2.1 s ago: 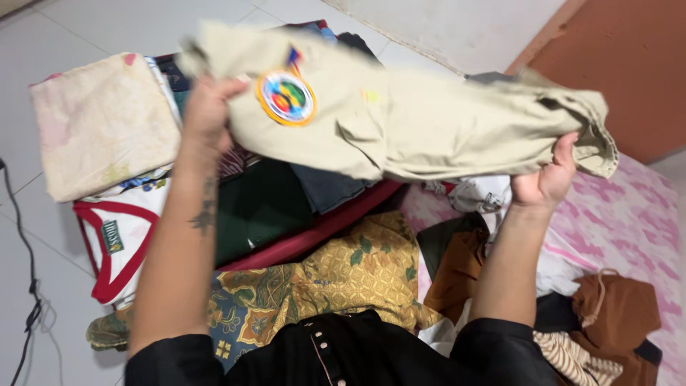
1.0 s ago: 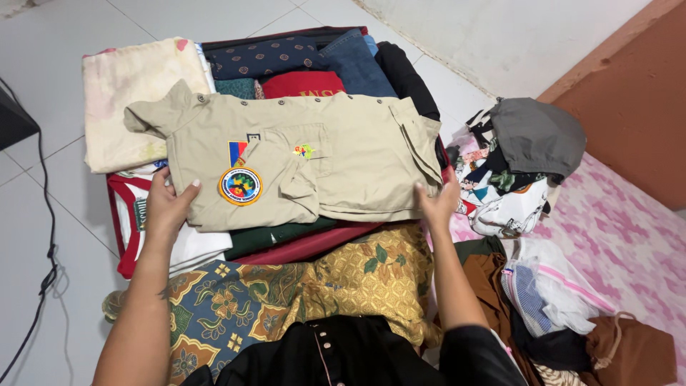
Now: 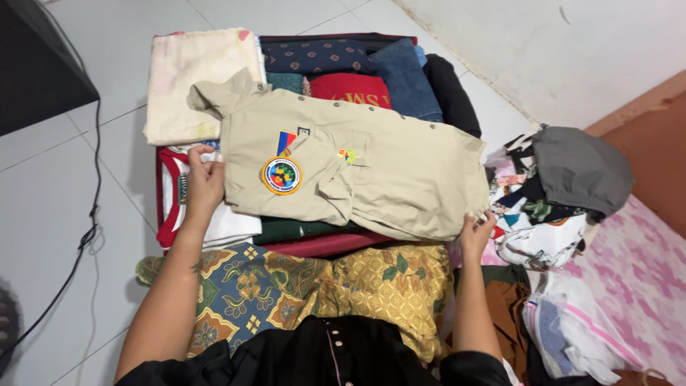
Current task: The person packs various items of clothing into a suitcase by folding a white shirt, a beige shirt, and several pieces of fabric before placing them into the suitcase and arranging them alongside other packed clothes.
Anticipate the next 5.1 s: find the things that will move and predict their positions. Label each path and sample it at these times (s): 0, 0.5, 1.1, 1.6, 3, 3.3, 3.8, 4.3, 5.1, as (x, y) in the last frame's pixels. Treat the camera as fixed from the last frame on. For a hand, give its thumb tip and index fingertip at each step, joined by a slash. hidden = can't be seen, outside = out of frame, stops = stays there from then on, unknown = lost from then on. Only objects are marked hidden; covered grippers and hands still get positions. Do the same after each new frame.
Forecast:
beige scout shirt with patches: (345, 166) (344, 166) (348, 168) (346, 166) (285, 152) (286, 153) (283, 154) (286, 154) (300, 151)
left hand: (224, 161)/(214, 152) (240, 185)/(238, 159) (238, 193)/(238, 146) (238, 191)/(238, 151) (224, 173)/(226, 154) (278, 192)/(273, 167) (348, 224)/(357, 202) (356, 223)/(364, 200) (337, 100)/(331, 108)
right hand: (468, 207)/(488, 205) (451, 218)/(445, 220) (471, 217)/(461, 209) (468, 216)/(460, 207) (345, 187)/(344, 171) (353, 175)/(358, 154) (344, 132)/(350, 109) (362, 166)/(367, 154) (362, 152)/(384, 118)

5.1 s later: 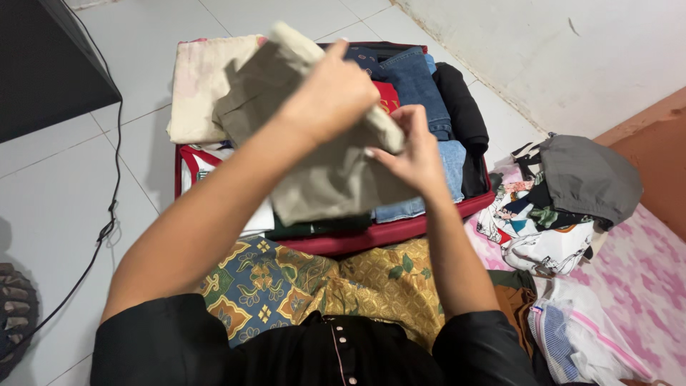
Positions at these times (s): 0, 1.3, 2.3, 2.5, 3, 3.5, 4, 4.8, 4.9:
beige scout shirt with patches: (316, 145) (369, 124) (364, 183) (360, 157) (358, 142) stops
left hand: (354, 96)/(348, 104) (321, 186)/(327, 183) (308, 214)/(334, 203) (311, 174)/(319, 165) (297, 130)/(293, 127) (315, 136)/(315, 122) (352, 139)/(347, 113) (341, 173)/(353, 150) (341, 168)/(352, 146)
right hand: (375, 148)/(399, 116) (438, 176)/(450, 160) (425, 203)/(418, 196) (432, 179)/(421, 176) (420, 142)/(418, 148) (413, 143)/(424, 124) (384, 129)/(388, 113) (396, 181)/(394, 150) (403, 172)/(395, 150)

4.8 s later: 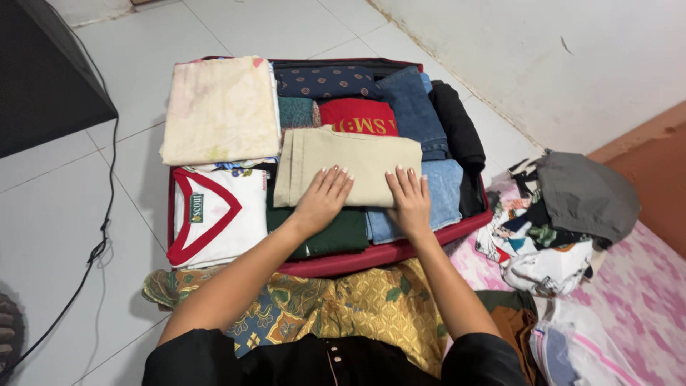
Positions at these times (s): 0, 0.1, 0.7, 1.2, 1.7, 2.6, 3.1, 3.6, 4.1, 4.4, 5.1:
beige scout shirt with patches: (349, 167) (350, 169) (360, 15) (329, 70) (330, 75) (328, 69) (327, 64) (354, 86) stops
left hand: (335, 198)/(348, 176) (335, 194)/(346, 173) (328, 42)/(338, 14) (300, 94)/(310, 72) (307, 94)/(312, 82) (334, 69)/(316, 64) (322, 76)/(304, 67) (338, 90)/(324, 77) (371, 151)/(363, 127) (382, 176)/(368, 145) outside
right hand: (392, 205)/(389, 175) (399, 197)/(390, 175) (425, 47)/(412, 20) (375, 86)/(356, 71) (372, 84)/(358, 67) (334, 74)/(340, 65) (335, 77)/(341, 65) (349, 119)/(355, 102) (391, 192)/(405, 169) (416, 236)/(437, 211) (522, 338)/(567, 322)

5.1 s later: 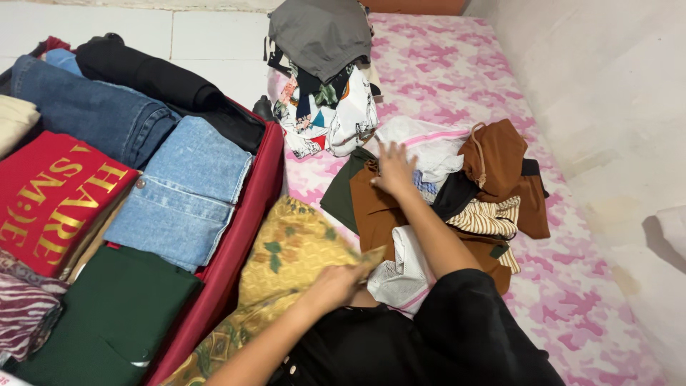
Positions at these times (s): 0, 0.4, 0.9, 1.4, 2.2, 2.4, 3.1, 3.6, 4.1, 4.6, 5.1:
mesh laundry bag with blue and white garments: (427, 177) (411, 157) (301, 159) outside (19, 299) (6, 313) outside outside outside outside outside
left hand: (358, 286)/(364, 274) (367, 286)/(364, 280) (259, 211)/(216, 169) outside (180, 275)/(141, 270) (155, 266)/(153, 258) unknown
right hand: (372, 183)/(383, 143) (397, 153)/(403, 150) (380, 70)/(361, 58) (211, 71)/(199, 40) (198, 251)/(176, 230) (194, 223)/(166, 208) (40, 19)/(48, 24) outside (29, 138)/outside outside/(6, 308) (65, 183)/(95, 194)

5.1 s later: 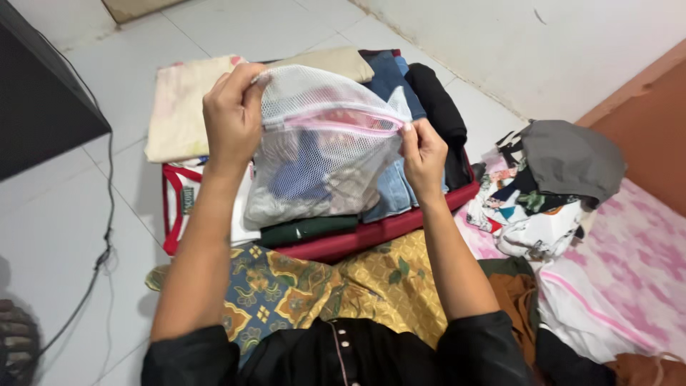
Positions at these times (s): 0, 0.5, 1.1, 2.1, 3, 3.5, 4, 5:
mesh laundry bag with blue and white garments: (322, 150) (308, 154) (337, 127) (319, 165) (319, 189) (335, 131) (329, 193) (331, 186)
left hand: (260, 74)/(267, 69) (255, 53)/(259, 63) (143, 28)/(157, 31) (229, 162)/(231, 157) (283, 176)/(271, 167) (268, 152)/(266, 141) (275, 216)/(281, 193) (329, 210)/(309, 171)
right hand: (405, 117)/(403, 133) (381, 132)/(366, 126) (481, 95)/(503, 81) (416, 169)/(412, 160) (365, 175)/(373, 166) (406, 141)/(414, 132) (407, 187)/(395, 179) (352, 183)/(359, 162)

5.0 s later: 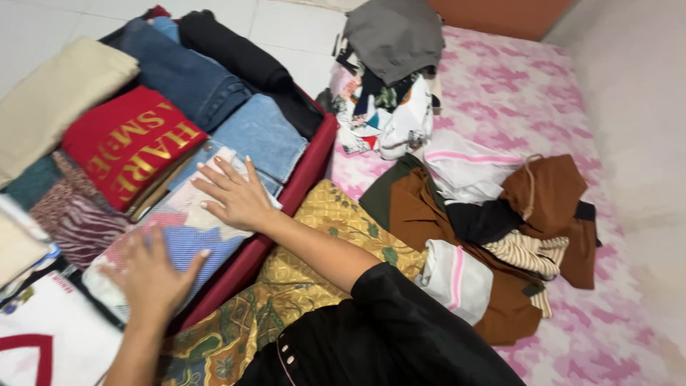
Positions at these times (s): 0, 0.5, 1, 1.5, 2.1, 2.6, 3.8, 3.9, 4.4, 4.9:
mesh laundry bag with blue and white garments: (177, 234) (168, 247) stops
white mesh laundry bag with pink zipper: (469, 166) (469, 166) (434, 163) (347, 180) (264, 263) (201, 228) outside outside (131, 226) (125, 207)
left hand: (201, 251)/(149, 225) (180, 238)/(149, 215) (342, 189)/(336, 177) (308, 168)/(311, 148) (271, 222)/(277, 175) (48, 173)/(59, 141) outside outside (13, 296)/(34, 287) (74, 306)/(38, 272)
right hand: (207, 204)/(197, 179) (414, 165)/(424, 164) (396, 164)/(393, 154) (321, 218)/(343, 183) (322, 231)/(288, 201) (342, 161)/(324, 143) (310, 12)/outside (292, 98)/(291, 51) (300, 137)/(277, 138) (273, 165)/(258, 143)

